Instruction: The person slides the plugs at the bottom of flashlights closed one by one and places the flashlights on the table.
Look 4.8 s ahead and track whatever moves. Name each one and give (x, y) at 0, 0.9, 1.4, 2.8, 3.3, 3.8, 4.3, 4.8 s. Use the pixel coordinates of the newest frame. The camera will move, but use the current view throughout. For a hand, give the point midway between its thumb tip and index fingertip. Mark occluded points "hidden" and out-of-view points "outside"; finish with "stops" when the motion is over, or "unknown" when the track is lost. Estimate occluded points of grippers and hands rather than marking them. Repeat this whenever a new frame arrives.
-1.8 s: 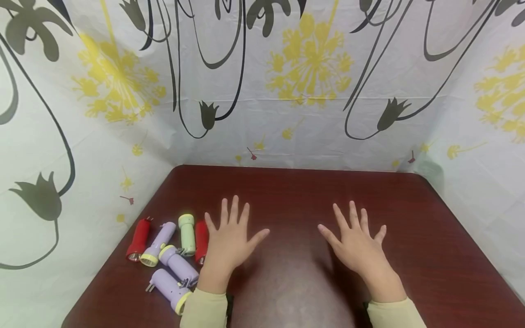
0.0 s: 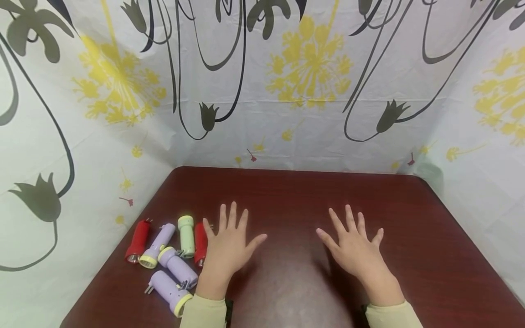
red flashlight: (200, 243) (200, 243) (201, 231) (249, 241) (264, 228) (269, 226) (276, 228) (281, 231)

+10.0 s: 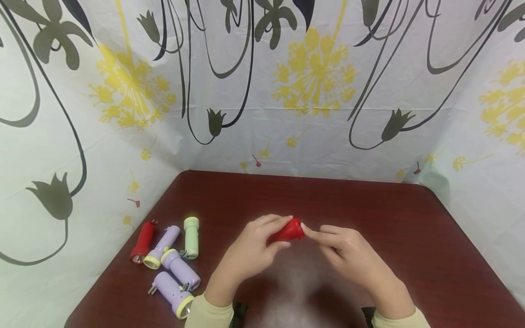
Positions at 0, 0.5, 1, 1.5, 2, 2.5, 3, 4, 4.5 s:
red flashlight: (286, 231) (286, 231) (287, 232) (285, 234) (286, 233) (287, 233) (275, 222) (236, 191) (228, 203)
left hand: (297, 232) (298, 232) (298, 232) (298, 234) (299, 234) (299, 233) (287, 221) (242, 179) (234, 189)

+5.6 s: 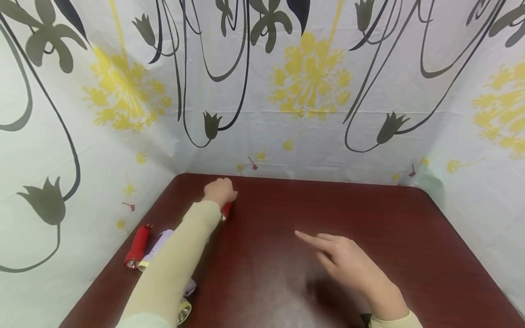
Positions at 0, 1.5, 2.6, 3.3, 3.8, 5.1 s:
purple flashlight with yellow rim: (175, 301) (175, 301) (175, 301) (177, 295) (185, 291) (247, 267)
purple flashlight with yellow rim: (170, 273) (170, 273) (170, 273) (181, 271) (189, 263) (192, 254)
light green flashlight: (184, 240) (184, 240) (184, 240) (188, 243) (208, 237) (206, 235)
left hand: (237, 193) (259, 255) (203, 271) (187, 287) (196, 290) (258, 260)

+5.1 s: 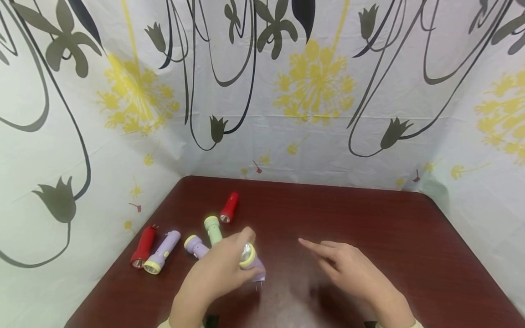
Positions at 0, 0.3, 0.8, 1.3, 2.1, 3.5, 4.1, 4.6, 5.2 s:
purple flashlight with yellow rim: (253, 264) (260, 255) (259, 235) (278, 243) (270, 245) (270, 249) (269, 249) (270, 252) (271, 254)
left hand: (263, 260) (266, 254) (259, 234) (281, 244) (282, 243) (285, 243) (286, 245) (288, 248) (288, 250)
right hand: (314, 249) (315, 249) (310, 250) (313, 249) (310, 251) (311, 256) (312, 257) (313, 260) (310, 263)

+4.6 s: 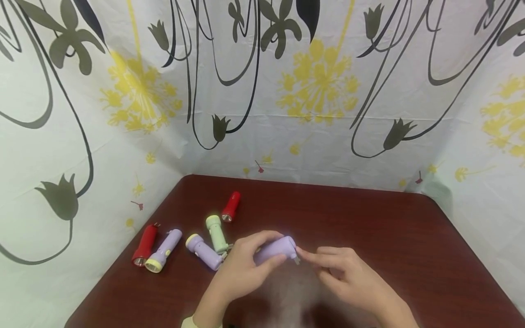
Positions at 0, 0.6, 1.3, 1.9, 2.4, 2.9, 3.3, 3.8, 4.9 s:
purple flashlight with yellow rim: (272, 252) (273, 255) (272, 253) (272, 256) (273, 257) (275, 260) (277, 260) (276, 254) (272, 219)
left hand: (290, 248) (290, 251) (289, 249) (291, 251) (293, 255) (296, 258) (298, 258) (296, 249) (285, 214)

